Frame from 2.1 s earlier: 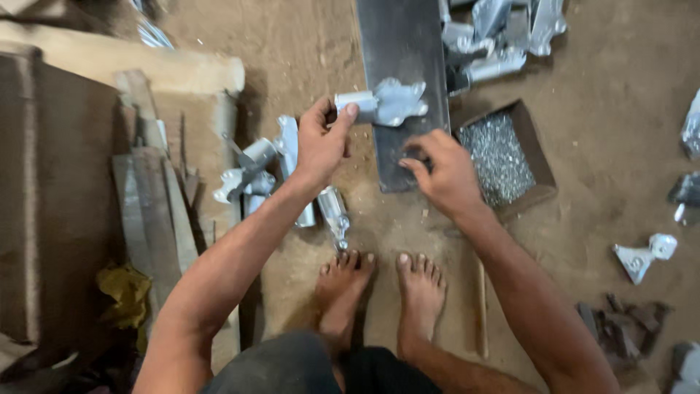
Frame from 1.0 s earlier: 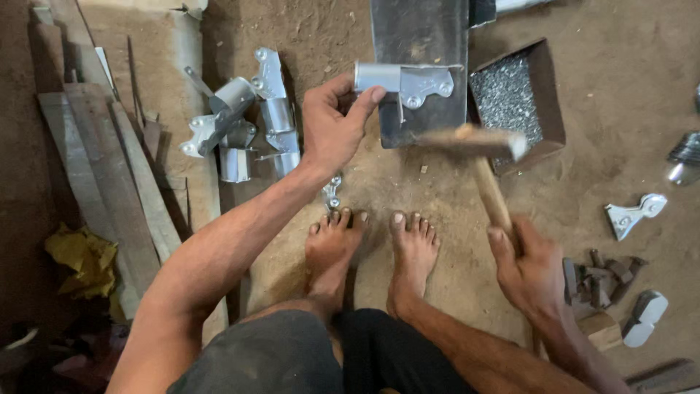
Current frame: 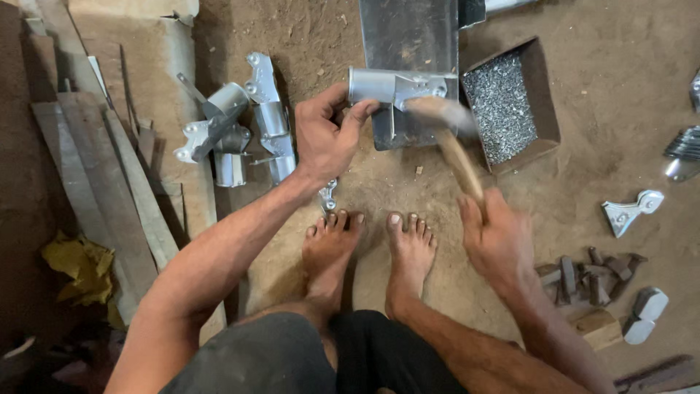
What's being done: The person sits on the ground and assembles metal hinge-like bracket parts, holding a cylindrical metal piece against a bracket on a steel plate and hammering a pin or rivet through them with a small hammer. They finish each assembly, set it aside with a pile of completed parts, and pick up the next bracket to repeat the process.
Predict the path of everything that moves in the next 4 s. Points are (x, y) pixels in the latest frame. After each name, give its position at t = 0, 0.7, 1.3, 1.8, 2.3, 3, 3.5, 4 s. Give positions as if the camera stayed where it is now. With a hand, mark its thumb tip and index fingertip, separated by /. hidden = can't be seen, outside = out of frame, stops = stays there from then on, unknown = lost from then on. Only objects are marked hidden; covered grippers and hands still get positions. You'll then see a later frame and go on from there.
silver bracket with cylindrical socket: (395, 88) (395, 87) (392, 77) (389, 69) (382, 87) (380, 95) stops
wooden-handled hammer: (457, 156) (485, 198) (461, 217) (454, 225) (454, 225) (481, 157) (503, 180) (459, 144)
left hand: (371, 102)/(369, 94) (371, 101)/(368, 91) (369, 81)/(371, 76) (373, 81)/(374, 75) (364, 100)/(366, 93) (359, 113)/(360, 98) stops
right hand: (473, 204)/(481, 215) (478, 224)/(485, 220) (494, 221)/(487, 221) (465, 148)/(467, 145) (450, 235)/(469, 222) (485, 199)/(491, 207) (498, 203)/(509, 201) (469, 187)/(476, 188)

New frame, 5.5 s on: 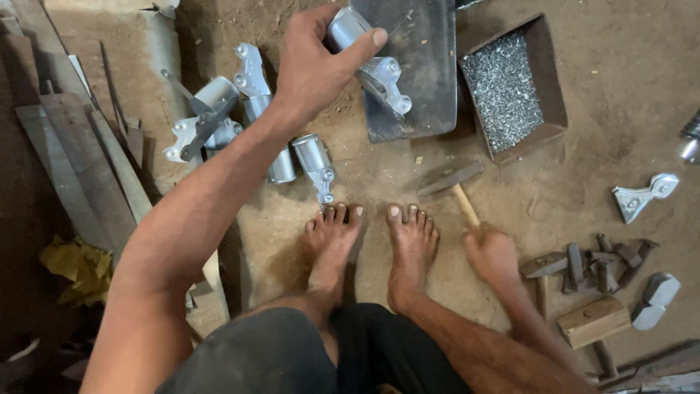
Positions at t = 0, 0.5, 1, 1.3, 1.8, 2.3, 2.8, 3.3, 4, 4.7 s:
silver bracket with cylindrical socket: (372, 63) (374, 59) (372, 61) (374, 59) (375, 59) (361, 94) (364, 88) (355, 88) (372, 89) (371, 75)
wooden-handled hammer: (463, 202) (475, 178) (472, 171) (521, 204) (474, 194) (459, 211) (459, 211) (468, 203) (488, 189) (603, 302)
left hand: (378, 38)/(354, 51) (385, 39)/(364, 37) (382, 39)/(361, 43) (384, 34)/(359, 40) (383, 37)/(361, 45) (372, 75)/(350, 82) (377, 65)/(357, 72) (366, 64)/(341, 73) (383, 66)/(360, 67) (386, 46)/(363, 52)
right hand: (462, 231)/(477, 234) (472, 197)/(483, 198) (476, 205)/(483, 198) (483, 221)/(489, 213) (485, 209)/(494, 203) (442, 146)/(443, 141) (453, 149)/(463, 136) (476, 239)/(485, 236) (479, 205)/(484, 195) (473, 233)/(493, 218)

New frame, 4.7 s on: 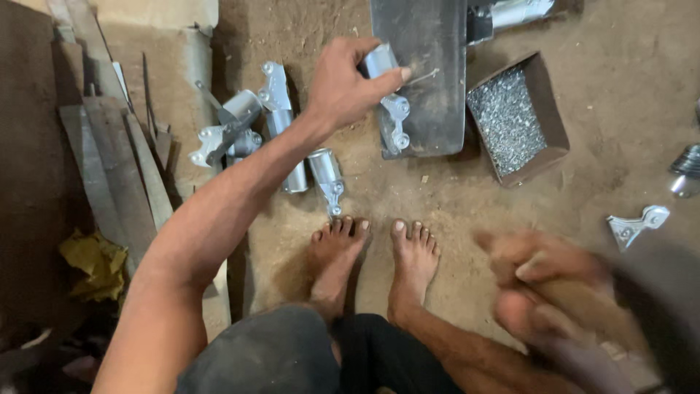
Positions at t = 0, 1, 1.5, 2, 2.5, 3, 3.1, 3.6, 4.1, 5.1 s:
wooden-handled hammer: (602, 312) (456, 230) (456, 230) (456, 230) (456, 230) (471, 234) (488, 234) (508, 216) (464, 179) (493, 196)
silver bracket with cylindrical socket: (327, 181) (327, 181) (332, 175) (407, 80) (405, 86) (409, 113) (407, 115) (410, 117) (409, 115) (404, 106)
left hand: (405, 72)/(383, 76) (337, 165)/(336, 144) (323, 184)/(316, 170) (386, 85)/(382, 70) (388, 98)/(393, 88) (385, 126)/(390, 115) (383, 133)/(387, 119) (386, 134)/(388, 119) (388, 133)/(387, 120) (384, 123)/(385, 110)
right hand: (480, 244)/(498, 232) (517, 164)/(501, 140) (547, 100)/(535, 98) (498, 162)/(497, 149) (449, 167)/(458, 150) (476, 264)/(487, 265) (487, 264)/(499, 261) (482, 228)/(487, 218) (481, 219)/(486, 217) (455, 206)/(468, 208)

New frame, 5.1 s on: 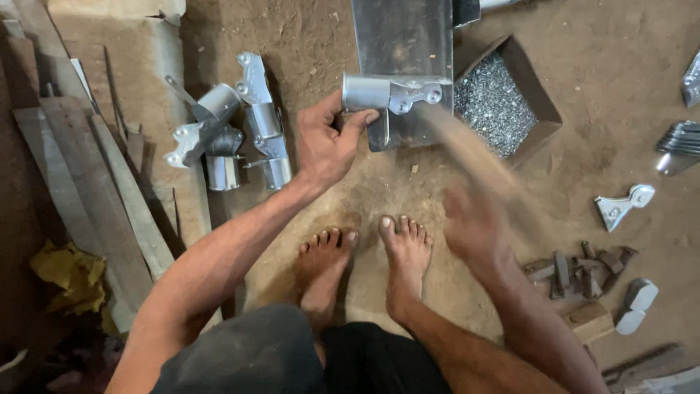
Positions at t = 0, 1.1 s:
wooden-handled hammer: (483, 186) (445, 230)
silver bracket with cylindrical socket: (390, 94) (363, 86)
left hand: (370, 115)/(370, 101) (348, 101)/(347, 98)
right hand: (446, 198)/(459, 199) (410, 116)/(421, 98)

